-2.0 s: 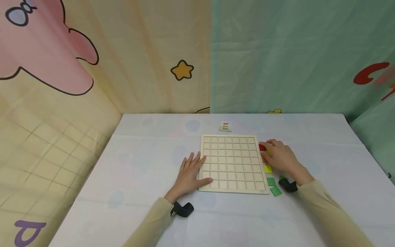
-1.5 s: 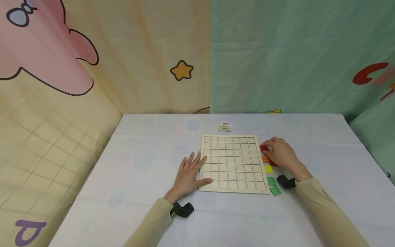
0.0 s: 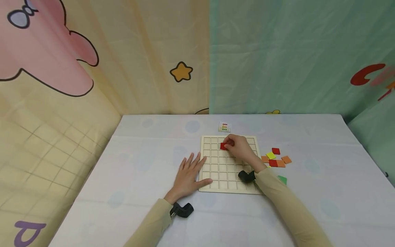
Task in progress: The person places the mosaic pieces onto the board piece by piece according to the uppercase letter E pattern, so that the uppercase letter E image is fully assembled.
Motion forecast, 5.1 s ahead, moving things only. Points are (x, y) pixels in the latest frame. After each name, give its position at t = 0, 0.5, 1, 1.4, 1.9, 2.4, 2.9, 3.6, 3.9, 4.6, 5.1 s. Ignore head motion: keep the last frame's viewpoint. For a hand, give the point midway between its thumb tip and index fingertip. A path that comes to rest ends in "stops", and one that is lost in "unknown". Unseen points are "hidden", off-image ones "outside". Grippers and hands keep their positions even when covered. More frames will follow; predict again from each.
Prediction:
red square tile: (276, 151) (276, 151) (276, 151) (276, 151) (276, 151) (276, 150) (278, 151) (260, 146) (238, 145) (229, 146) (230, 146)
right hand: (224, 145) (221, 145) (223, 145) (232, 147) (270, 153) (276, 153) (277, 154) (258, 148) (238, 147) (231, 146) (232, 146)

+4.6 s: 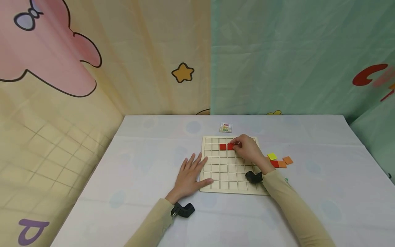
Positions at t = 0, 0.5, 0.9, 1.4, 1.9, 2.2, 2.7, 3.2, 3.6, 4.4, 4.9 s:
red square tile: (275, 163) (275, 163) (275, 163) (275, 163) (275, 162) (277, 162) (271, 156) (248, 150) (239, 147) stops
right hand: (232, 146) (233, 147) (243, 153) (269, 162) (273, 165) (274, 165) (268, 160) (247, 152) (239, 146) (239, 146) (250, 149)

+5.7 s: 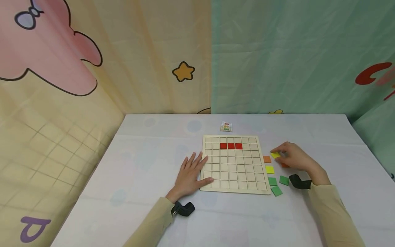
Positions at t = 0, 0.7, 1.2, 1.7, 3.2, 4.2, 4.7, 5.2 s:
yellow square tile: (275, 155) (277, 155) (241, 150) (223, 152) stops
orange square tile: (267, 159) (267, 159) (267, 159) (267, 159) hidden (267, 157) (261, 152) (226, 159)
right hand: (274, 157) (274, 157) (239, 153) (223, 152) (260, 157) (265, 159) (257, 156) (225, 160)

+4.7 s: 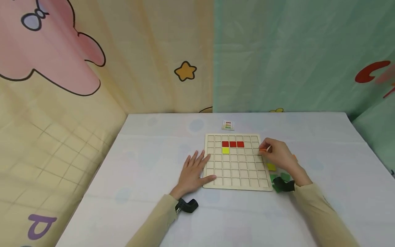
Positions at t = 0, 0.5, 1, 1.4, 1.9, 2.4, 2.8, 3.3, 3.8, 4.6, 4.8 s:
orange square tile: (263, 150) (228, 157) stops
orange square tile: (286, 162) (286, 162) (286, 162) (286, 162) (286, 162) (286, 162) (286, 162) (286, 162) (284, 161) (279, 159) (260, 157)
right hand: (259, 153) (227, 158) (226, 158) (226, 159) (237, 163) (275, 158) (290, 164) (288, 164) (285, 163) (277, 162) (259, 160)

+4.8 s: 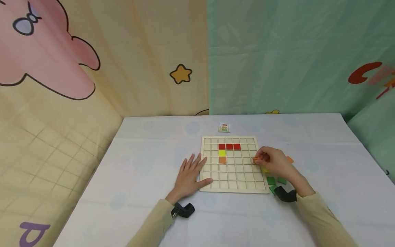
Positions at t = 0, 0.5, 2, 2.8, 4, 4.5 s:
orange square tile: (256, 159) (232, 160) stops
orange square tile: (290, 160) (290, 160) (290, 160) (287, 159) (242, 161) (239, 161)
right hand: (255, 162) (232, 160) (285, 157) (286, 160) (240, 161) (239, 160)

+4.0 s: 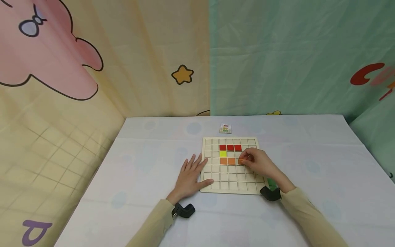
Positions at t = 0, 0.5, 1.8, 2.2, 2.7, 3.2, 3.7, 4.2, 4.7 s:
yellow square tile: (268, 171) (268, 171) (268, 171) (268, 170) (269, 166) (269, 165) (259, 157) (229, 169) (224, 167)
right hand: (241, 162) (240, 161) (267, 164) (269, 170) (268, 168) (269, 167) (258, 160) (229, 170) (224, 168)

